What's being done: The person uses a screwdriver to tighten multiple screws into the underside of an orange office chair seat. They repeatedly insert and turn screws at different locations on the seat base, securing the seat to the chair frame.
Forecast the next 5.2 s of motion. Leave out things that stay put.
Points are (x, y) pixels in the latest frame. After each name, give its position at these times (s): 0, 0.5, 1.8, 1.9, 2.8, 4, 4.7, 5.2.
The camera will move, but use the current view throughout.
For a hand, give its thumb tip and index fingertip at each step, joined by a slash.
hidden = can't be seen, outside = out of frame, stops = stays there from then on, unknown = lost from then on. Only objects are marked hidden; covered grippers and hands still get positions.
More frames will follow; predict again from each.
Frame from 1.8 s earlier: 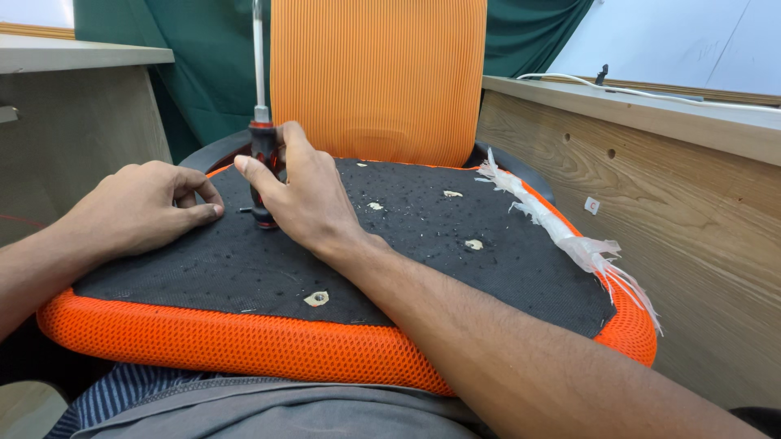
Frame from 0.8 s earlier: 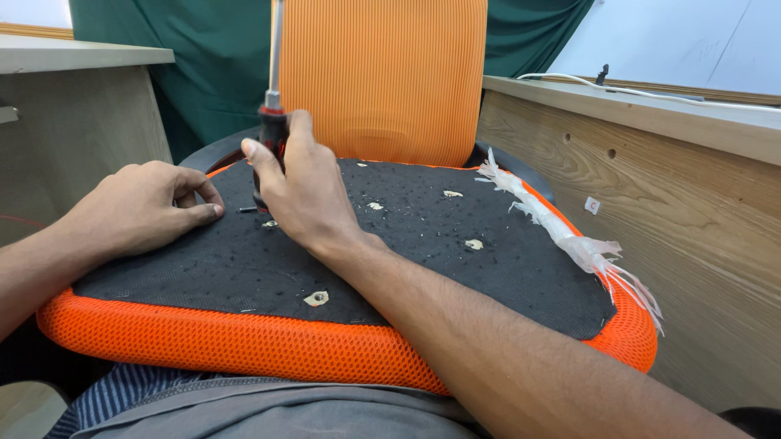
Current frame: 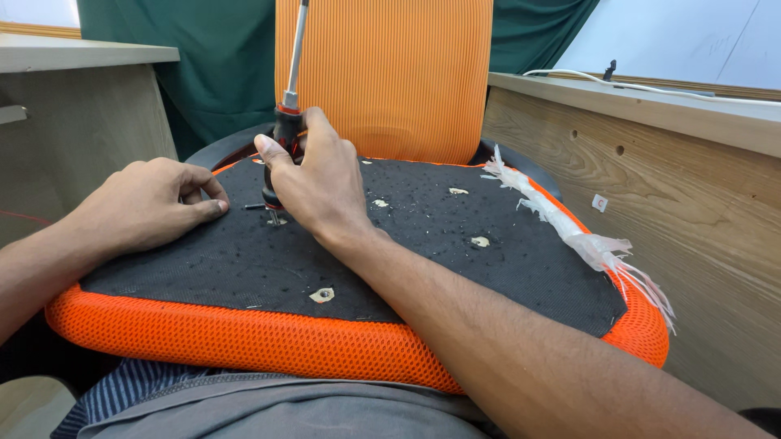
red and black screwdriver: (288, 117) (292, 106) (284, 115) (280, 115) (268, 126) (270, 106) (270, 129) (260, 128)
right hand: (261, 145)/(283, 146) (265, 136)/(287, 141) (260, 144)/(278, 145) (257, 142)/(276, 148) (253, 146)/(275, 145) (253, 139)/(271, 135) (253, 152)/(273, 142) (248, 159)/(265, 154)

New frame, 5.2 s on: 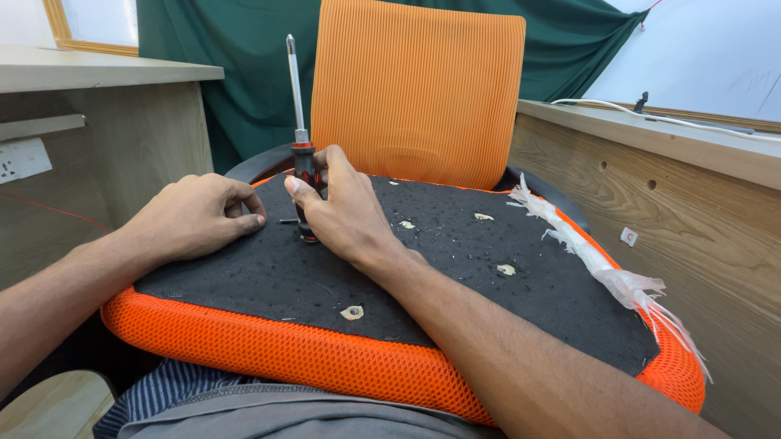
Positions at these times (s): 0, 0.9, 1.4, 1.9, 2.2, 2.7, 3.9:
red and black screwdriver: (304, 150) (340, 85) (340, 28) (338, 4) outside (333, 22) (327, 112)
silver screw: hidden (324, 204) (323, 161) (324, 135) (325, 113) (316, 162) (310, 222)
left hand: (256, 224)/(252, 219) (276, 228)/(266, 225) stops
right hand: (291, 179)/(306, 174) (317, 109)/(331, 112) (316, 55)/(329, 60) (318, 18)/(330, 24) outside (306, 48)/(321, 56) (303, 131)/(321, 134)

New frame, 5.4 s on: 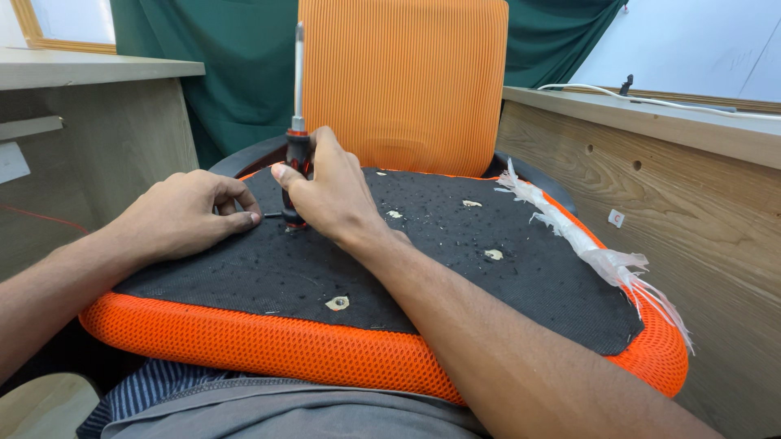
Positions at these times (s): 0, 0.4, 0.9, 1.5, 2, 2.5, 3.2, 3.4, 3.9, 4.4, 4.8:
red and black screwdriver: (298, 138) (312, 127) (337, 111) (311, 132) (321, 113) (312, 132) (336, 123) (328, 129) (328, 138) (334, 126) (338, 128)
left hand: (257, 222)/(249, 218) (257, 223)/(248, 217) (268, 213)/(274, 188) (270, 218)/(272, 204) (270, 217)/(273, 203) (270, 217)/(272, 204) (270, 217)/(272, 202) (270, 218)/(272, 203) (278, 212)/(283, 187) (302, 231)/(291, 220) (299, 234)/(298, 225)
right hand: (278, 166)/(301, 158) (291, 154)/(315, 153) (311, 132)/(332, 136) (288, 154)/(310, 154) (291, 142)/(313, 146) (289, 153)/(310, 155) (310, 147)/(334, 156) (302, 148)/(328, 154) (304, 160)/(330, 164) (311, 146)/(333, 154) (314, 149)/(334, 156)

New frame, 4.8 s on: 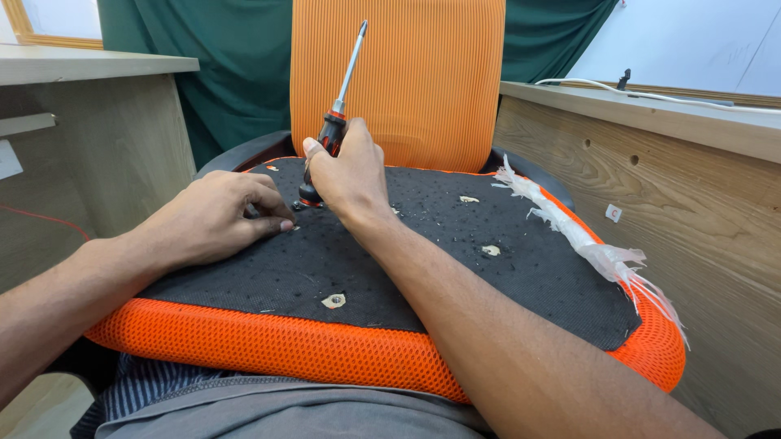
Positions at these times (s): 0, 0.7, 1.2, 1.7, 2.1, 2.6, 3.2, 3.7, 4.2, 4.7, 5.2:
red and black screwdriver: (334, 121) (308, 116) (299, 129) (311, 137) (312, 115) (312, 121) (308, 104) (313, 106) (302, 132) (318, 131) (333, 122)
left hand: (295, 228)/(295, 219) (218, 179)/(237, 187) (232, 184)/(244, 192) (233, 188)/(244, 196) (237, 176)/(245, 186) (237, 181)/(246, 192) (240, 186)/(248, 195) (245, 191)/(250, 200) (246, 188)/(248, 198) (244, 188)/(249, 198) (278, 228)/(271, 229)
right hand: (310, 142)/(330, 149) (282, 146)/(305, 148) (278, 152)/(302, 155) (291, 151)/(317, 156) (287, 147)/(306, 148) (287, 145)/(308, 144) (282, 144)/(297, 144) (283, 145)/(302, 147) (282, 157)/(294, 156) (298, 151)/(308, 155) (312, 146)/(325, 153)

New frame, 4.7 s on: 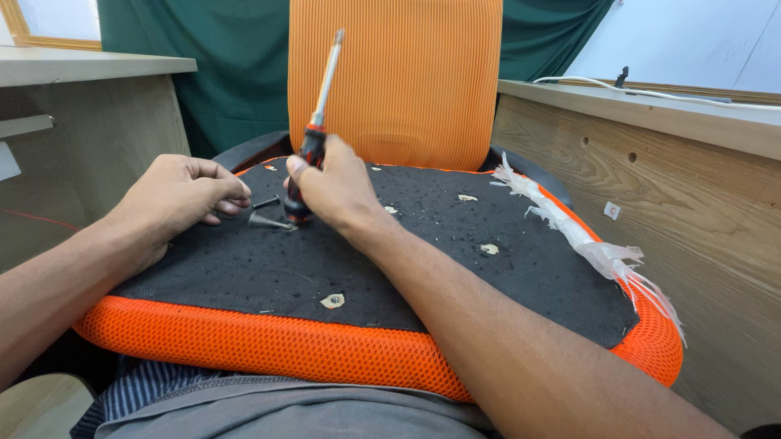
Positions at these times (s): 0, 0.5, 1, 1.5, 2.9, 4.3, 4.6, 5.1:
red and black screwdriver: (315, 133) (330, 124) (332, 124) (346, 122) (346, 123) (341, 157) (333, 151) (327, 145)
silver screw: (271, 222) (280, 225) (276, 217) (288, 224) hidden (289, 227) stops
left hand: (241, 190)/(246, 200) (275, 230)/(269, 231) (278, 210)/(278, 203) (299, 215)/(294, 203) (259, 224)/(287, 225) (268, 225)/(283, 227) (276, 227)/(286, 224) (280, 226)/(285, 224)
right hand: (295, 152)/(305, 157) (309, 148)/(322, 154) (310, 148)/(323, 155) (324, 143)/(340, 154) (323, 144)/(338, 156) (350, 102)/(378, 103) (339, 89)/(368, 86) (331, 79)/(360, 73)

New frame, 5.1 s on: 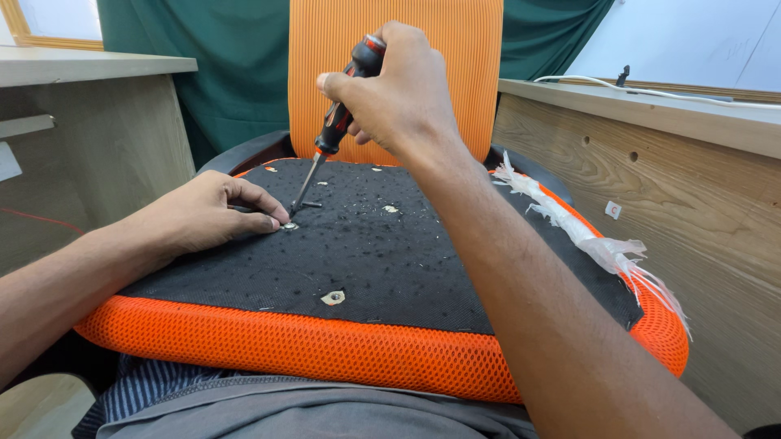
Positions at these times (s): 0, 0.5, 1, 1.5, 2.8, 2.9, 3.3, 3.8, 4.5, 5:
red and black screwdriver: (327, 143) (309, 145) (294, 138) (312, 142) (294, 135) (284, 136) (308, 138) (289, 119) (302, 131) (311, 127)
left hand: (280, 224)/(285, 223) (279, 223)/(285, 221) (299, 208)/(295, 203) (296, 206)/(292, 208) (300, 201)/(296, 198) (299, 200)/(297, 203) (301, 204)/(301, 204) (297, 193)/(307, 194) (297, 201)/(295, 208) (305, 209)/(302, 212)
right hand: (330, 76)/(360, 70) (293, 73)/(330, 67) (249, 58)/(296, 54) (282, 57)/(317, 57) (261, 45)/(280, 50) (258, 49)/(262, 52) (301, 73)/(329, 74) (260, 115)/(279, 114) (281, 142)/(304, 140) (292, 127)/(307, 133)

